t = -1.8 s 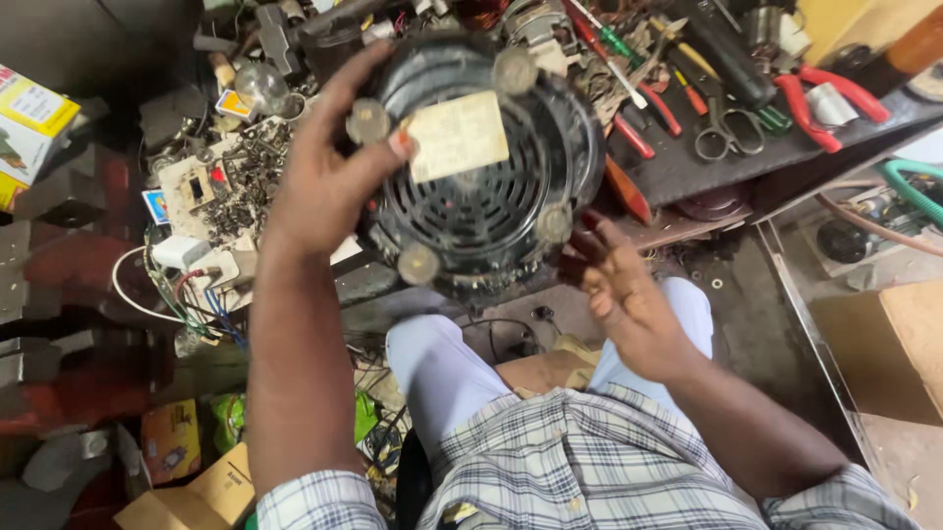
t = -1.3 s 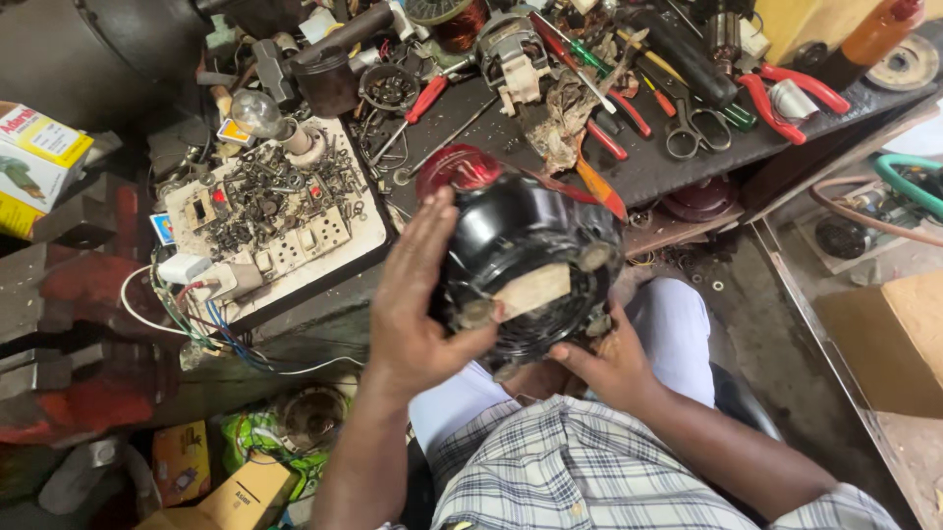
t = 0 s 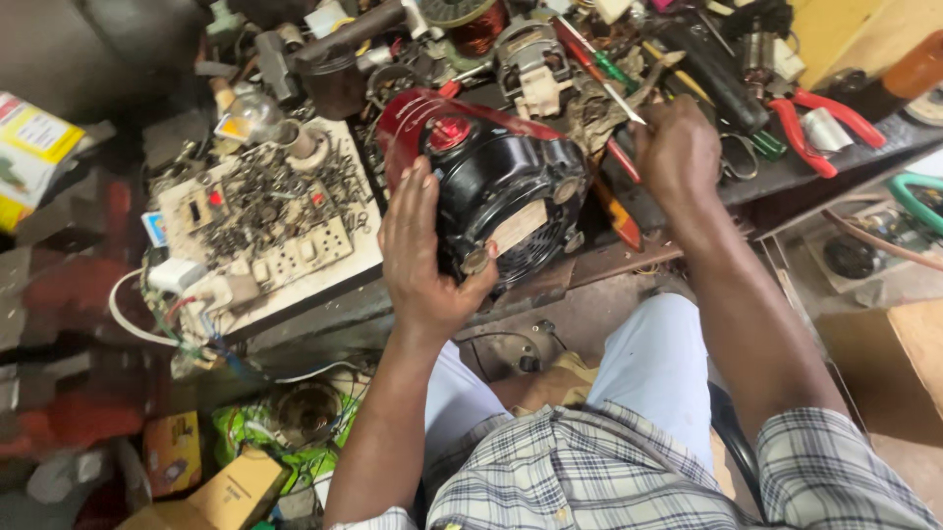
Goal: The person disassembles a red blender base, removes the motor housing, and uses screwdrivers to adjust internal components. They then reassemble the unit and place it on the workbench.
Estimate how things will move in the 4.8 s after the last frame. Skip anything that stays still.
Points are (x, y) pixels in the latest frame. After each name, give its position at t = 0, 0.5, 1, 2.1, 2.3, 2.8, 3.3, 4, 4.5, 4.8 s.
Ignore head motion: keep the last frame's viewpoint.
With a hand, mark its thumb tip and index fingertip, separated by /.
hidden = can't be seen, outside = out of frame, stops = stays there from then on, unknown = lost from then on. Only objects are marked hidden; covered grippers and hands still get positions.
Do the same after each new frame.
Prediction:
red and black blender base: (486, 184) (488, 187) (489, 189) (488, 159) (490, 171) (501, 164) (497, 163) (505, 156) (507, 148) (520, 149)
red-handled flat screwdriver: (598, 77) (612, 143) hidden (650, 276) (660, 274) (653, 304) (691, 271) (629, 93) stops
long yellow screwdriver with green handle: (698, 93) (698, 93) (698, 93) (698, 93) (698, 93) (698, 93) (698, 93) (698, 93) (762, 164) (810, 262)
left hand: (489, 241)/(428, 176) (487, 240)/(425, 174) (488, 243)/(427, 177) (534, 236)/(464, 168) (515, 245)/(448, 178) (531, 236)/(460, 169) (528, 231)/(458, 167) (530, 229)/(463, 161) (543, 219)/(477, 152) (536, 221)/(469, 149)
right hand: (624, 116)/(635, 104) (622, 152)/(616, 166) (685, 50)/(628, 56) (676, 320)/(691, 296) (678, 323)/(695, 301) (685, 351)/(706, 331) (704, 331)/(727, 317) (778, 137)/(802, 112) (784, 214)/(797, 161) (821, 393)/(855, 357)

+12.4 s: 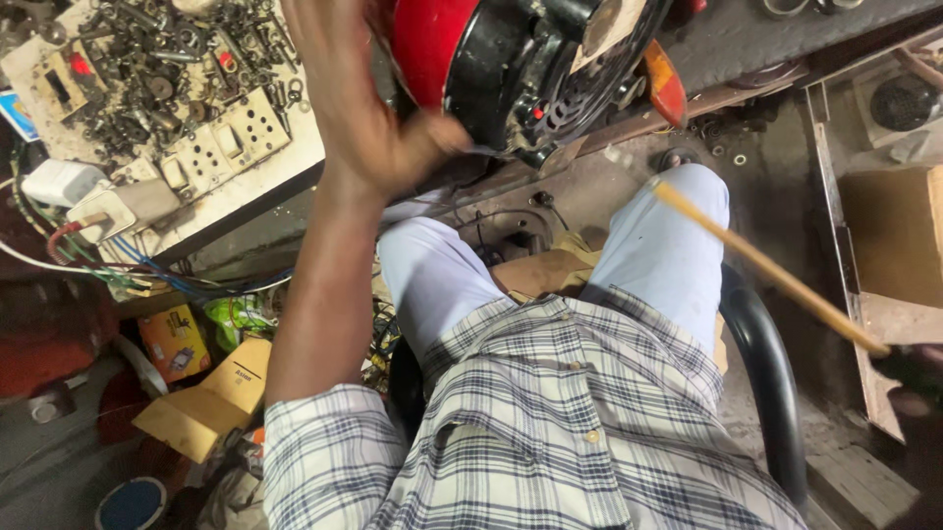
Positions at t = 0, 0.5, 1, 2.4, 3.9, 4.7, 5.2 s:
red and black blender base: hidden (527, 56) (514, 24) outside (528, 25) (540, 44) (536, 49)
long yellow screwdriver with green handle: (788, 283) (886, 176) (758, 140) hidden outside stops
right hand: outside outside (791, 281)/(798, 239) outside (686, 259)/(682, 242) (679, 254)/(672, 236) (673, 244)/(672, 222)

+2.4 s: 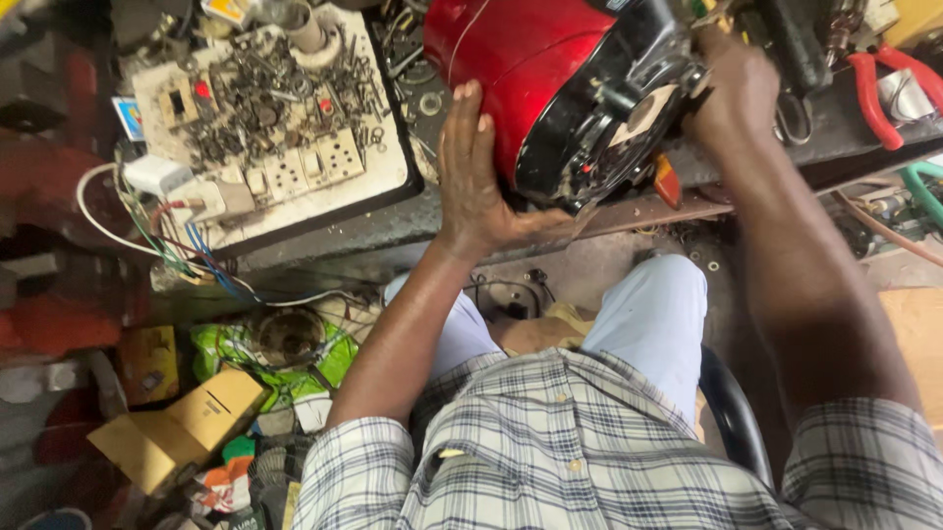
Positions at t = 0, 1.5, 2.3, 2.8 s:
red and black blender base: (560, 88) (573, 116) (581, 129) (576, 133)
left hand: (593, 215)/(492, 87) (584, 222)/(500, 119) (582, 223)/(499, 123) (575, 213)/(482, 113)
right hand: (686, 60)/(690, 27) (682, 306)/(681, 287) (677, 300)/(674, 280) (673, 289)/(674, 268)

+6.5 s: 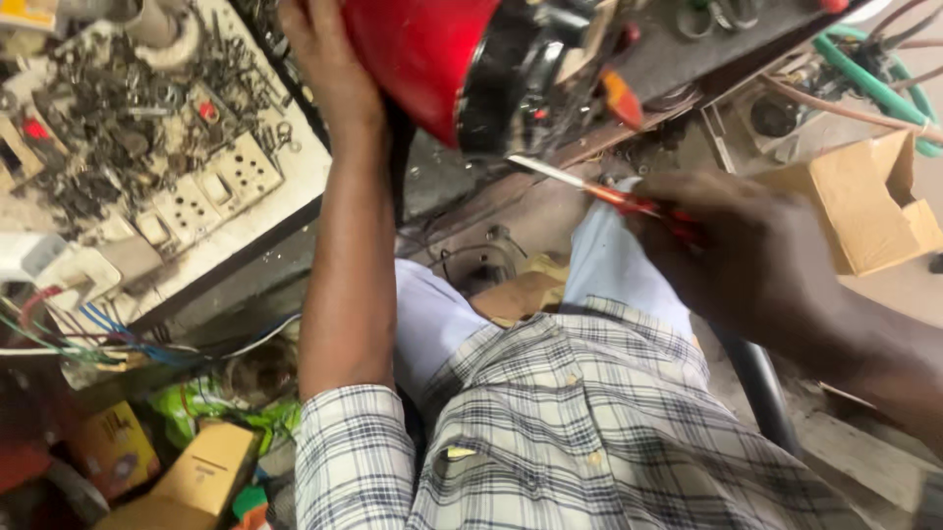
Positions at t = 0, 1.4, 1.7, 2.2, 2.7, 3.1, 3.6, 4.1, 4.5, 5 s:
red and black blender base: (479, 66) (559, 20) (552, 16) (508, 26) (474, 53) (474, 59) (468, 62) (476, 59) stops
red-handled flat screwdriver: (611, 196) (679, 185) (668, 192) (637, 191) (638, 186) (596, 199) (651, 146) (662, 86) (665, 81) (668, 72)
left hand: outside outside outside outside (426, 21)/outside stops
right hand: (633, 226)/(634, 197) (713, 222)/(759, 207) (706, 238)/(737, 224) (684, 245)/(722, 231) (676, 240)/(736, 221) (664, 277)/(698, 248) (703, 228)/(745, 189) (708, 182)/(737, 154) (706, 177)/(733, 140) (694, 164)/(736, 121)

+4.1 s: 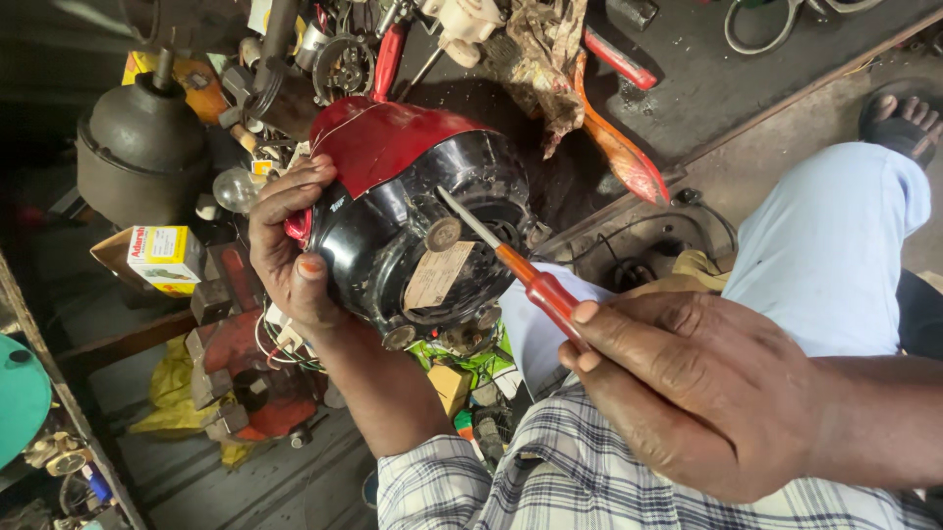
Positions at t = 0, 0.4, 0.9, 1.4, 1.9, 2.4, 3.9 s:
red and black blender base: (415, 218) (419, 218) (418, 219) (403, 224) (374, 237) (379, 238) (386, 246)
red-handled flat screwdriver: (523, 269) (527, 262) (523, 258) (547, 220) (629, 187) (604, 198) (622, 287)
left hand: (316, 263)/(316, 193) (316, 262)/(318, 194) (317, 261)/(316, 191) (336, 260)/(334, 165) (365, 262)/(340, 166) (371, 267)/(340, 177) (246, 249)/(284, 200)
right hand: (586, 366)/(592, 356) (583, 362)/(593, 337) (568, 347)/(590, 319) (661, 278)/(624, 236) (684, 251)/(669, 212) (654, 256)/(642, 213) (670, 350)/(688, 320)

